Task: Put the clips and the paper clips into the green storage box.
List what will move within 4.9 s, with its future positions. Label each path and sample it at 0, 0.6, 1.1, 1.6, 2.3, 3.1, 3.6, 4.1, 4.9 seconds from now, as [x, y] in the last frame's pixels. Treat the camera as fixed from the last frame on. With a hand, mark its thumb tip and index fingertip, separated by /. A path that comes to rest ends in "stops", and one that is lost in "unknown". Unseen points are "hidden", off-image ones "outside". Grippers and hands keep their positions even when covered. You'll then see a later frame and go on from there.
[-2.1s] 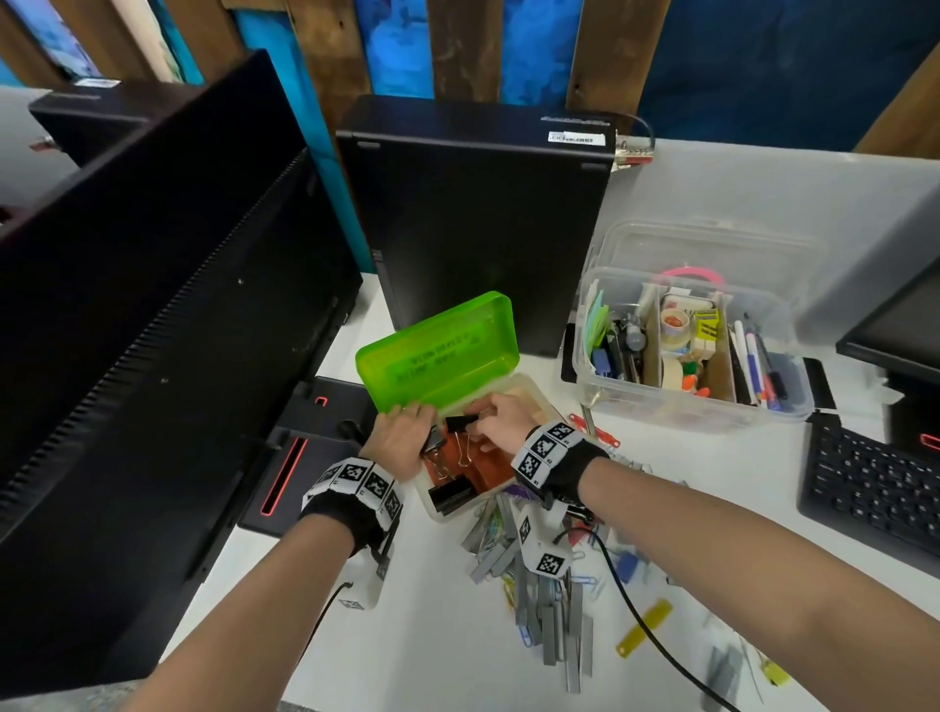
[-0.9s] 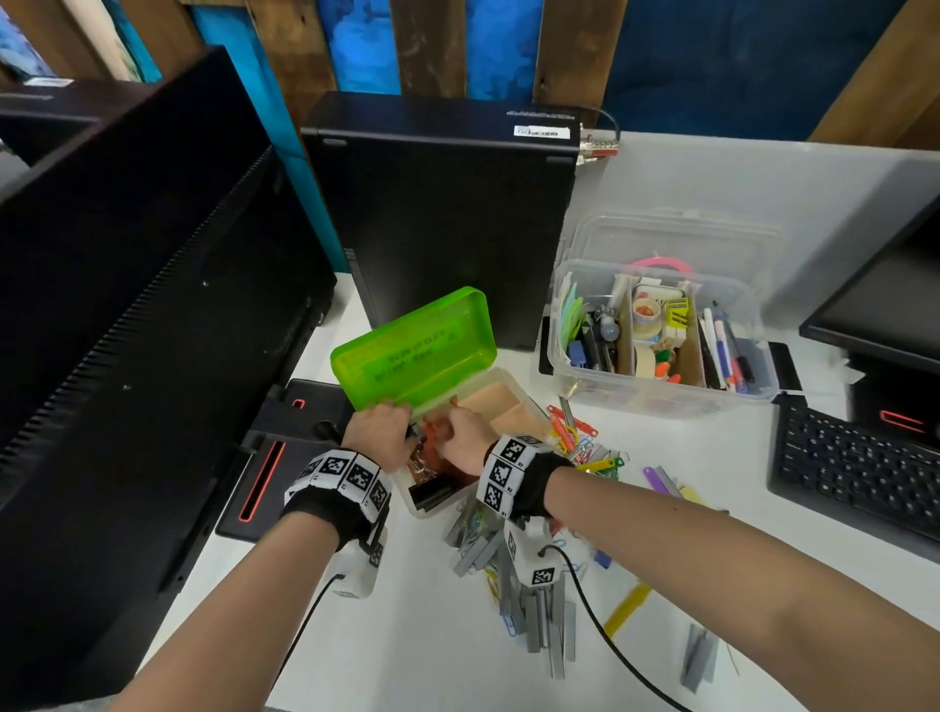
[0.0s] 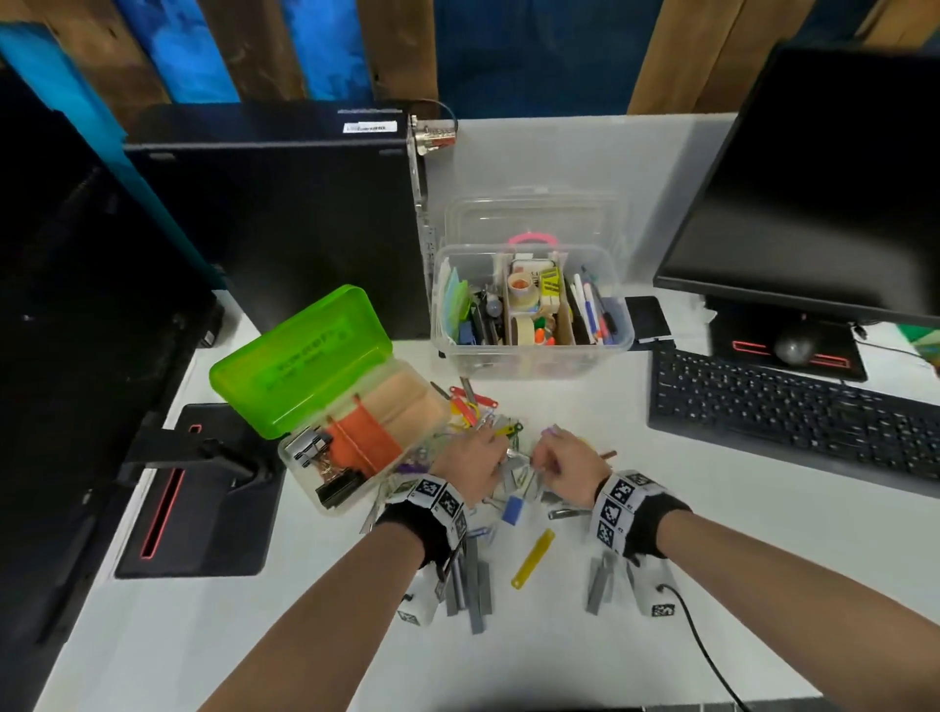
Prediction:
red paper fastener strip: [474, 398] [474, 398] [474, 398] [474, 398] [474, 398] [474, 398] [474, 398] [474, 398] [442, 399]
left hand: [508, 463]/[497, 451] [464, 431]/[462, 424] [457, 436]/[459, 418] [467, 425]/[466, 416] [480, 416]/[476, 421] [466, 373]/[461, 381] [477, 404]/[465, 402] [470, 393]/[461, 400] [446, 400]/[441, 408]
right hand: [551, 476]/[534, 473] [513, 454]/[513, 446] [527, 438]/[520, 418] [495, 437]/[489, 417] [518, 438]/[519, 431] [521, 429]/[510, 400] [527, 416]/[524, 415] [503, 402]/[504, 401] [480, 396]/[469, 378]

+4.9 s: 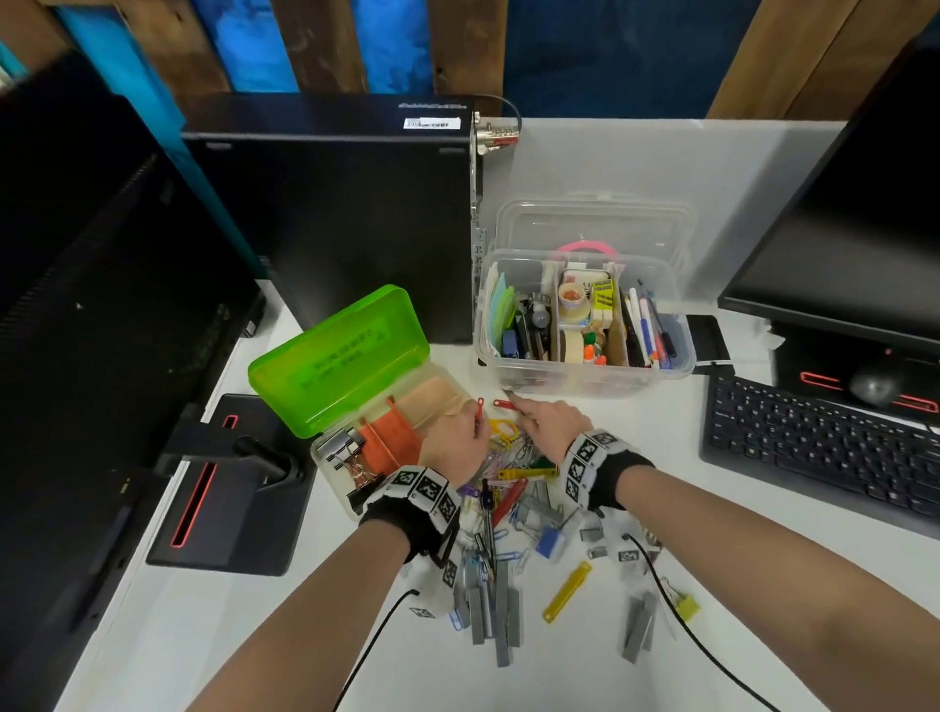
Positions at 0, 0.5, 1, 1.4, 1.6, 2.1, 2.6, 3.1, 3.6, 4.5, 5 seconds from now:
red paper fastener strip: [505, 405] [531, 433] [547, 440] [560, 445] [560, 445] [560, 445] [561, 418] [534, 416] [534, 420] [557, 441] [539, 417]
purple paper fastener strip: hidden hidden hidden [608, 481] [608, 481] [608, 481] [615, 494] [603, 468] [609, 457] [617, 453] [610, 468]
left hand: [485, 413]/[479, 421] [487, 408]/[480, 409] [481, 418]/[484, 420] [497, 410]/[487, 419] [515, 434]/[526, 429] [553, 435]/[553, 431] [543, 430]/[551, 416] [542, 422]/[528, 428] [521, 436]/[526, 430] [560, 453]/[546, 452] [544, 423]/[533, 438]
right hand: [521, 410]/[509, 390] [549, 432]/[535, 432] [538, 423]/[546, 414] [563, 418]/[568, 416] [587, 429]/[577, 406] [629, 428]/[615, 423] [605, 462]/[614, 473] [608, 471]/[616, 462] [608, 457]/[617, 467] [615, 454]/[597, 446] [611, 455]/[591, 445]

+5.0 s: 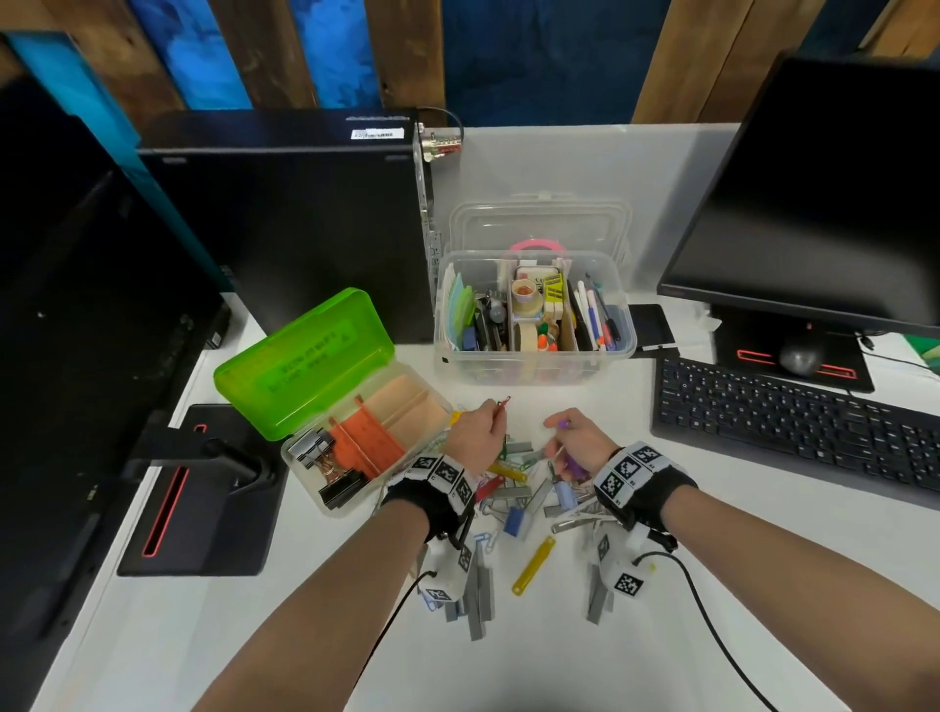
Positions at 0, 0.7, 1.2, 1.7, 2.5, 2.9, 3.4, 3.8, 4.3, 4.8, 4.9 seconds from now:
red paper fastener strip: [501, 405] [352, 407] hidden hidden hidden hidden hidden hidden hidden hidden hidden
purple paper fastener strip: [568, 448] [413, 422] [397, 434] [380, 447] [380, 447] [380, 447] hidden hidden hidden hidden hidden
small clear plastic bag: hidden hidden hidden hidden hidden [444, 449] [440, 449] [436, 447] [492, 392] [490, 328] [481, 314]
left hand: [504, 409]/[495, 424] [375, 417]/[385, 418] [354, 391]/[372, 404] [359, 411]/[365, 417] [440, 458]/[425, 458] [440, 486]/[415, 480] [431, 469]/[414, 475] [413, 445]/[412, 456] [470, 418]/[474, 388] [488, 338]/[478, 336] [482, 322]/[472, 321]
right hand: [569, 436]/[550, 428] [389, 411]/[382, 410] [343, 388]/[358, 405] [346, 368]/[353, 412] [473, 468]/[468, 477] [483, 475]/[481, 482] [448, 443]/[468, 444] [457, 450]/[472, 451] [522, 390]/[521, 379] [507, 332]/[499, 325] [498, 310]/[495, 303]

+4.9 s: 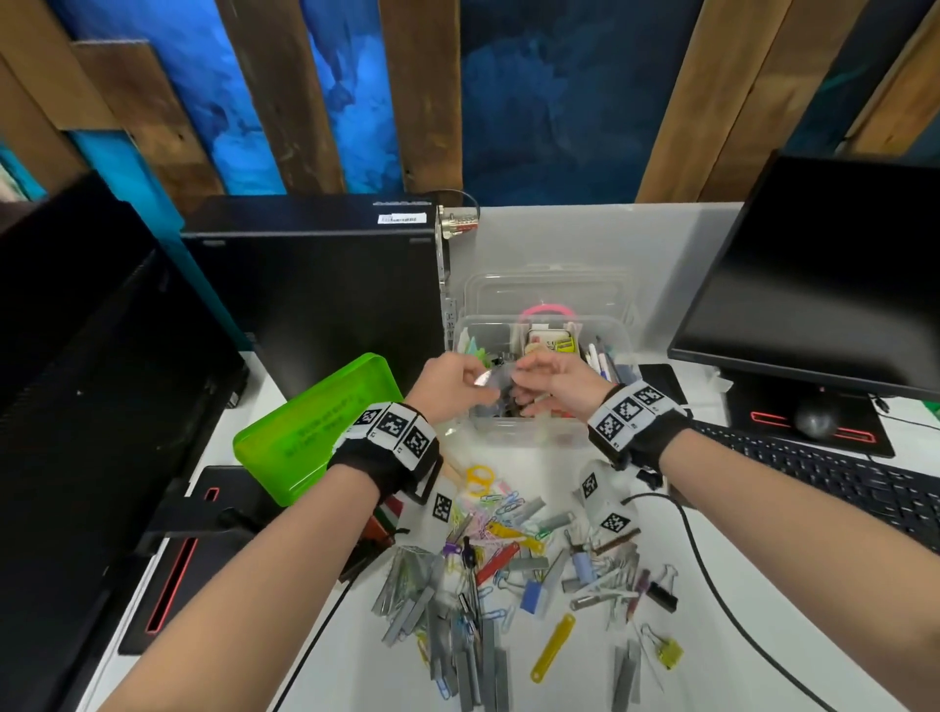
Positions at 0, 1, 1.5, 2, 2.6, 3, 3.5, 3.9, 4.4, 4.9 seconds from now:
left hand: [498, 391]/[488, 389] [469, 358]/[456, 355] [471, 354]/[462, 346] [472, 354]/[474, 346] [477, 386]/[466, 378] [493, 397]/[467, 392] [490, 380]/[471, 394] [494, 427]/[484, 432] [451, 539]/[458, 520] [455, 536]/[452, 536]
right hand: [513, 378]/[510, 372] [486, 380]/[479, 376] [490, 379]/[483, 375] [490, 376]/[485, 377] [491, 379]/[479, 377] [489, 379]/[479, 376] [488, 379]/[482, 377] [503, 418]/[497, 405] [503, 536]/[500, 527] [498, 569]/[499, 555]

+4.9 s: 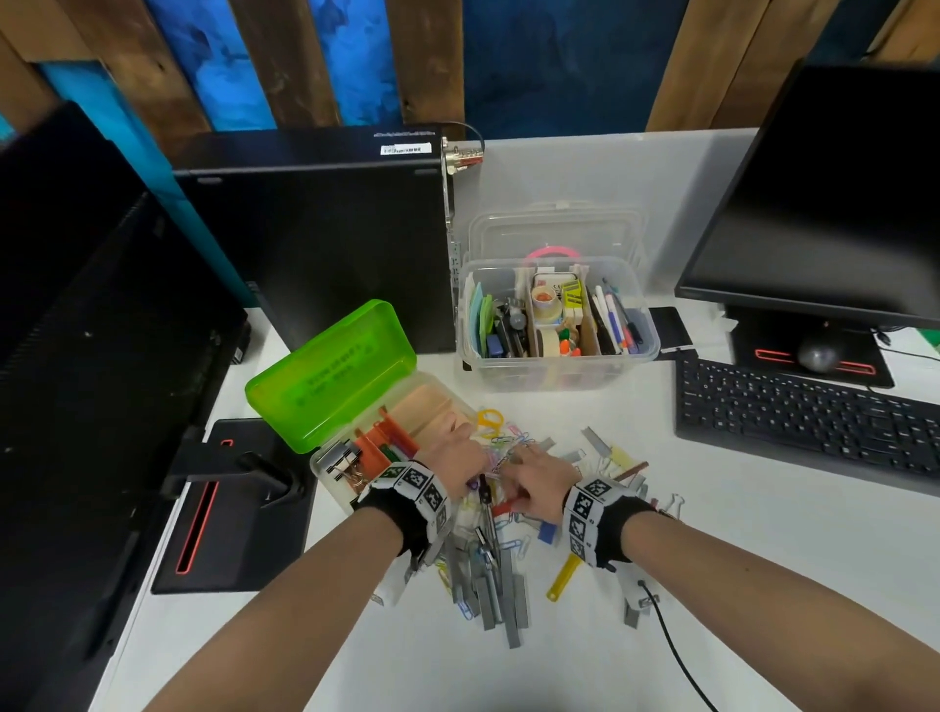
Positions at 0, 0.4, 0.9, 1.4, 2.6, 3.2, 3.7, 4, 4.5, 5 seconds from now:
red paper fastener strip: [510, 506] [537, 487] [554, 458] [533, 453] [580, 425] [635, 416] [637, 435] [638, 446] [640, 465] hidden
yellow paper fastener strip: [524, 473] [522, 472] [536, 477] [517, 465] [580, 434] [637, 424] hidden hidden hidden hidden
dark purple paper fastener strip: hidden hidden hidden hidden [494, 433] [523, 430] hidden hidden hidden hidden
left hand: [469, 475]/[467, 475] [494, 452]/[502, 454] [515, 470]/[520, 463] [504, 449]/[502, 442] [508, 440]/[507, 440] [514, 428]/[530, 432] [532, 441]/[541, 417] [544, 440]/[563, 415] [595, 486]/[599, 479] [614, 507]/[608, 496]
right hand: [512, 504]/[512, 492] [554, 482]/[535, 472] [564, 462]/[561, 457] [528, 471]/[534, 464] [574, 434]/[579, 441] [633, 427]/[625, 434] [640, 473]/[628, 472] [640, 460]/[630, 458] [655, 480]/[641, 481] [641, 511]/[645, 499]

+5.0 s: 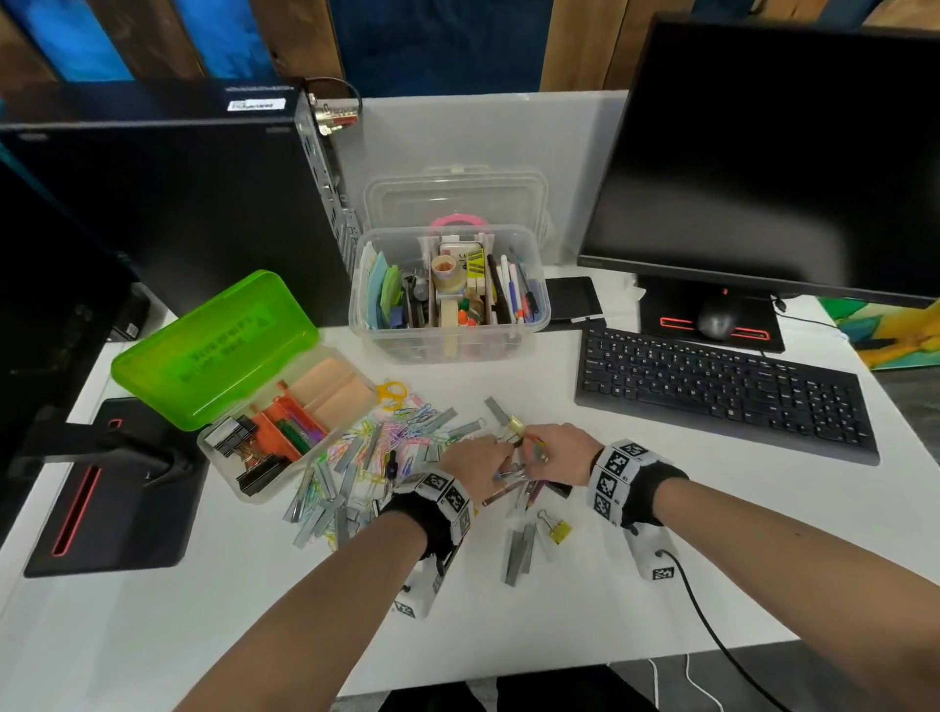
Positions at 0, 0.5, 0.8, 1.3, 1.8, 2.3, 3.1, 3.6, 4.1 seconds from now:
silver metal fastener strip: [508, 486] [519, 478] [523, 475] [508, 449] [471, 435] [478, 423] [493, 427] [470, 412] [467, 426]
left hand: [505, 473]/[502, 462] [511, 480]/[505, 455] [512, 472]/[507, 462] [505, 458]/[495, 455] [476, 434]/[473, 439] [499, 420]/[487, 430] [495, 436]/[488, 442] [473, 425]/[462, 435] [469, 433]/[464, 435]
right hand: [528, 476]/[529, 465] [532, 472]/[530, 461] [539, 467]/[537, 452] [530, 462]/[529, 457] [527, 458]/[531, 454] [510, 443]/[515, 449] [505, 420]/[512, 439] [514, 422]/[520, 434] [528, 475]/[511, 476]

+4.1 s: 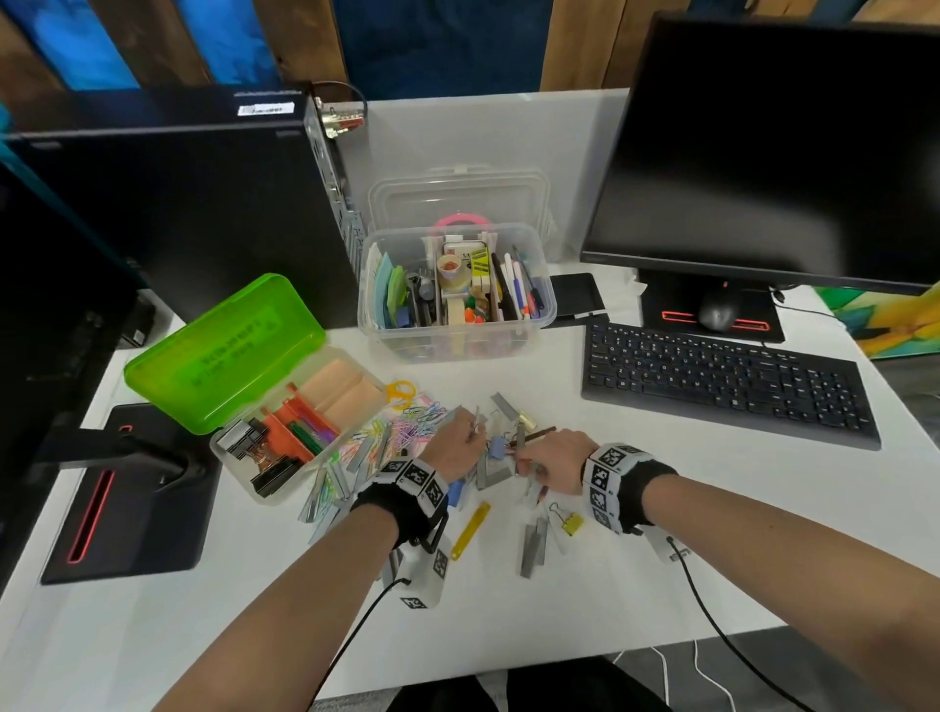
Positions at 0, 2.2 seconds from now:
silver metal fastener strip: [477, 423] [301, 423]
left hand: [480, 430]/[475, 431] [292, 393]/[296, 396]
right hand: [540, 469]/[523, 471] [330, 420]/[325, 418]

